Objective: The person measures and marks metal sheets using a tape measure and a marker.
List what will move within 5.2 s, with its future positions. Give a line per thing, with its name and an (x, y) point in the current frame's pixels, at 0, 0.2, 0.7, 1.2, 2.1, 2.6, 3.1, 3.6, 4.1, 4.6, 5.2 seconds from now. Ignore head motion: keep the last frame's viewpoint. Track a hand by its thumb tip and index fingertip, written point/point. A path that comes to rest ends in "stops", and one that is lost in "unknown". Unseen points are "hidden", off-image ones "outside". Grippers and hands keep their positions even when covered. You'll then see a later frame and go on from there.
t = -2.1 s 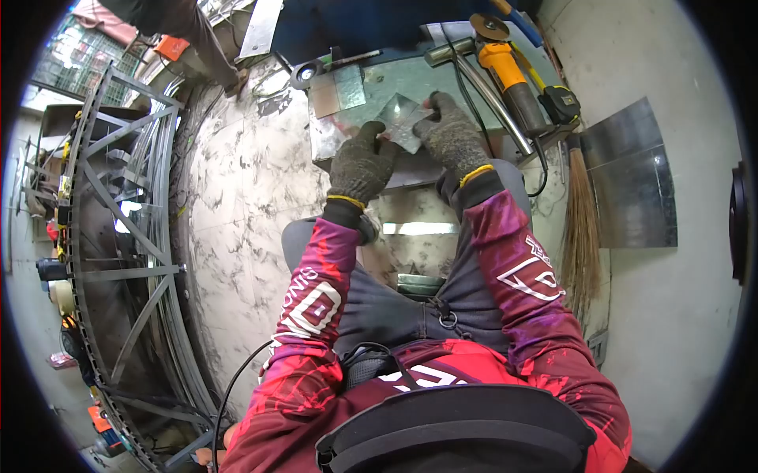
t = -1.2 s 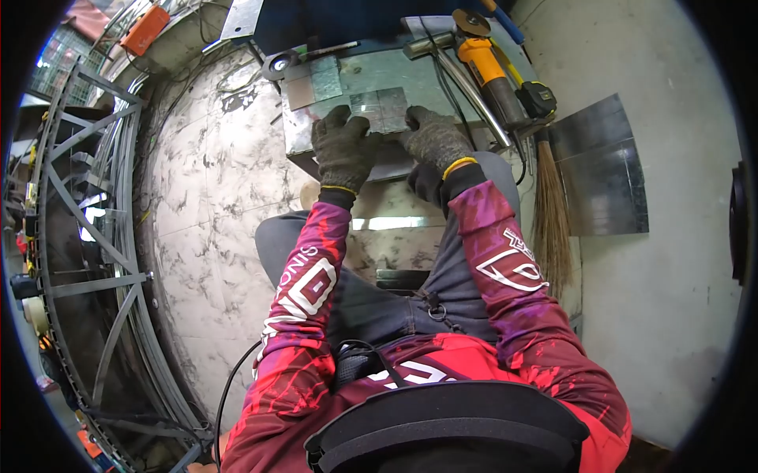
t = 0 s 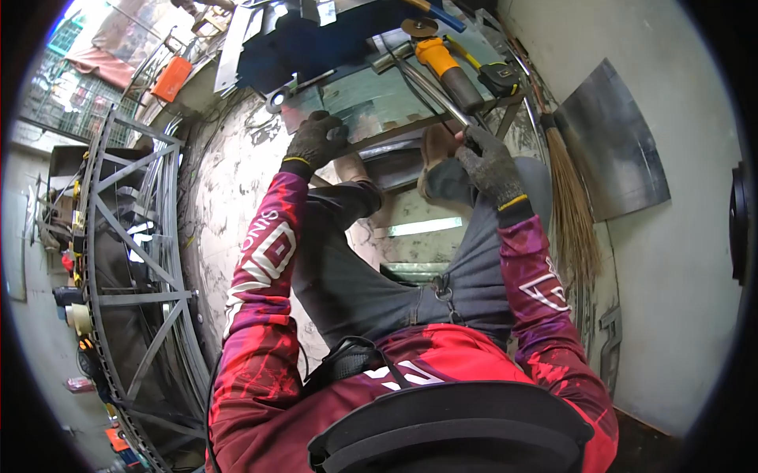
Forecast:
yellow and black tape measure: (500, 78) (500, 78) (500, 78) (503, 81) (396, 110) (397, 103) (394, 103) (404, 101) (407, 104) (408, 108) (415, 104)
left hand: (344, 139)/(339, 123) (341, 141)/(341, 128) (340, 142)/(340, 127) (323, 126)/(316, 113) (292, 115)/(316, 122) (343, 132)/(337, 128) (341, 140)/(342, 134) (327, 143)/(325, 144) (325, 140)/(321, 145) stops
right hand: (462, 152)/(462, 137) (475, 160)/(476, 149) (483, 141)/(485, 132) (507, 68)/(528, 54) (400, 122)/(384, 93) (394, 115)/(384, 92) (375, 104)/(380, 83) (388, 101)/(390, 83) (390, 92)/(395, 81) (403, 103)/(400, 90) (402, 115)/(402, 86)

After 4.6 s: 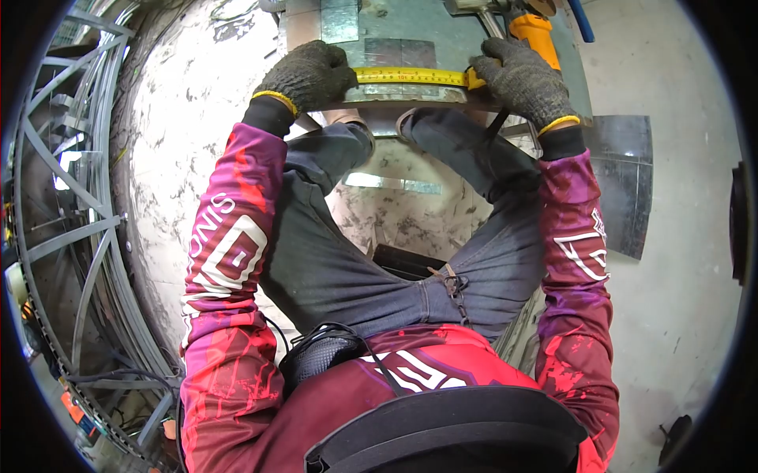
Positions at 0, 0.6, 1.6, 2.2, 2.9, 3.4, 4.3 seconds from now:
yellow and black tape measure: (477, 78) (490, 79) (518, 79) (504, 82) (502, 83) (485, 82) (531, 86)
right hand: (483, 75)/(481, 55) (480, 93)/(489, 53) (512, 93)/(521, 58) (498, 76)/(509, 59) (500, 71)/(509, 59) (485, 67)/(492, 49) (443, 81)/(442, 74)

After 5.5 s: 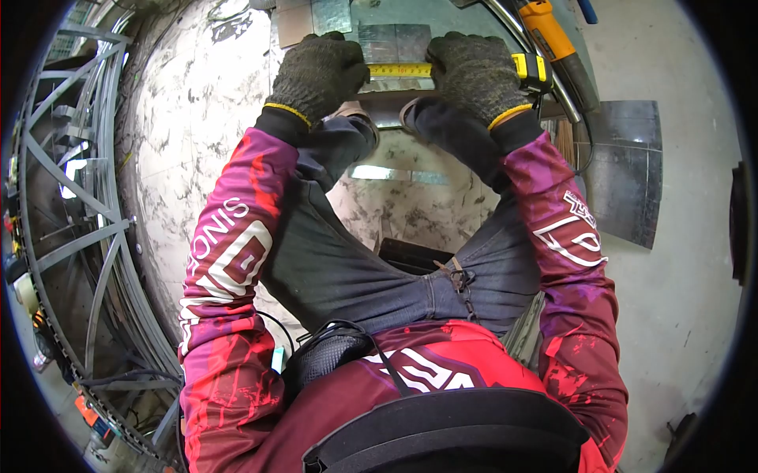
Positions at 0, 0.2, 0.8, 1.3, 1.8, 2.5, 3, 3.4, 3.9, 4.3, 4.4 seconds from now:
right hand: (439, 66)/(439, 55) (438, 66)/(437, 56) (433, 66)/(430, 50) (434, 68)/(430, 53) (437, 69)/(430, 54) (435, 69)/(430, 56) (435, 68)/(429, 55) (434, 65)/(432, 56) outside outside outside

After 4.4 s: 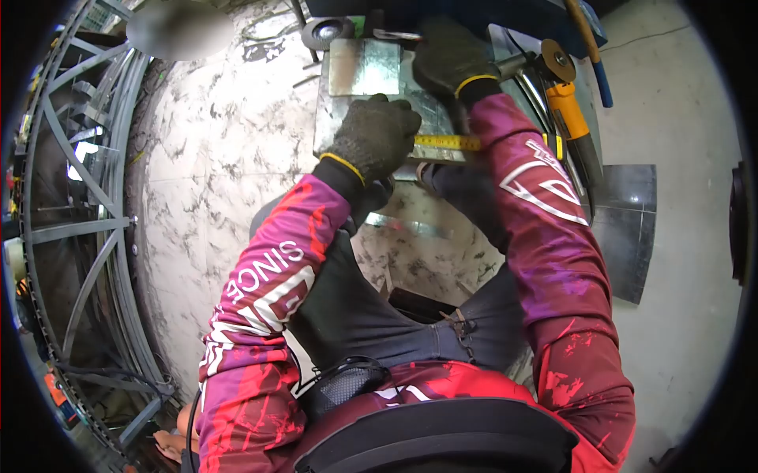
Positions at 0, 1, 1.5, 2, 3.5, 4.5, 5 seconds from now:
yellow and black tape measure: (552, 147) (522, 154) (488, 146) (551, 148) (544, 149) stops
white marker pen: (398, 35) (462, 88) (500, 105) (501, 152) (501, 159) (488, 165) (488, 167)
right hand: (423, 41)/(423, 34) (466, 89)/(469, 73) (493, 119)/(488, 101) (487, 152)/(484, 134) (461, 155)/(466, 146) (457, 162)/(457, 153) (453, 161)/(462, 148)

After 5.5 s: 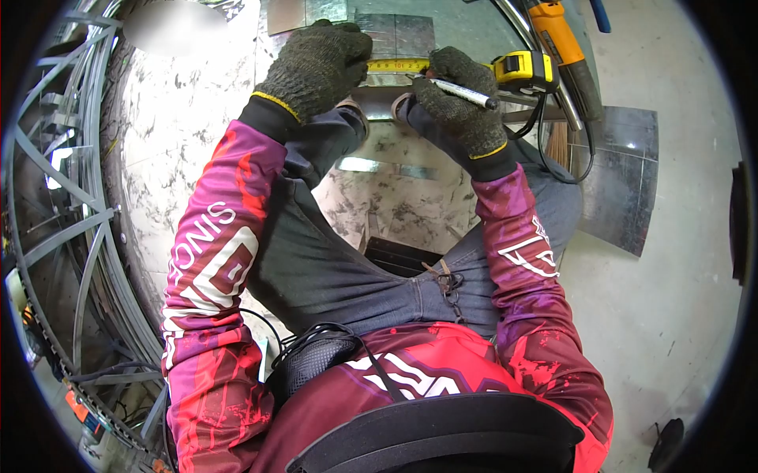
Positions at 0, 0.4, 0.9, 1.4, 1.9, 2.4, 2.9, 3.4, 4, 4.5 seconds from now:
right hand: (416, 86)/(426, 69) (412, 89)/(421, 69) (412, 89)/(422, 70) (408, 93)/(419, 70) (438, 70)/(434, 53) (439, 67)/(433, 45) (439, 79)/(432, 47) (437, 70)/(434, 52) (438, 78)/(431, 49) (438, 72)/(432, 51)

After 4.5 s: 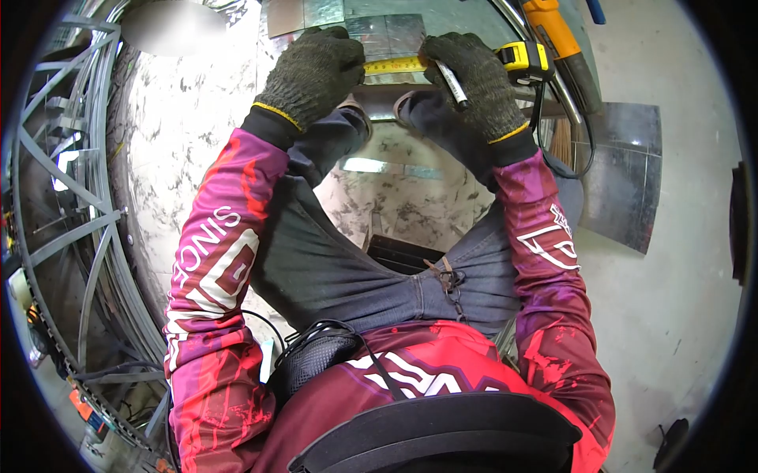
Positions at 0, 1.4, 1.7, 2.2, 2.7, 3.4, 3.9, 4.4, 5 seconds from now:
white marker pen: (451, 82) (451, 79) (452, 78) (452, 75) (447, 79) (491, 80) (469, 77) (458, 81) (456, 84)
right hand: (434, 69)/(427, 49) (435, 66)/(425, 47) (434, 64)/(425, 46) (434, 64)/(423, 42) (426, 64)/(423, 42) (438, 69)/(439, 58) (422, 83)/(426, 60) (423, 95)/(416, 75) (422, 92)/(416, 79)

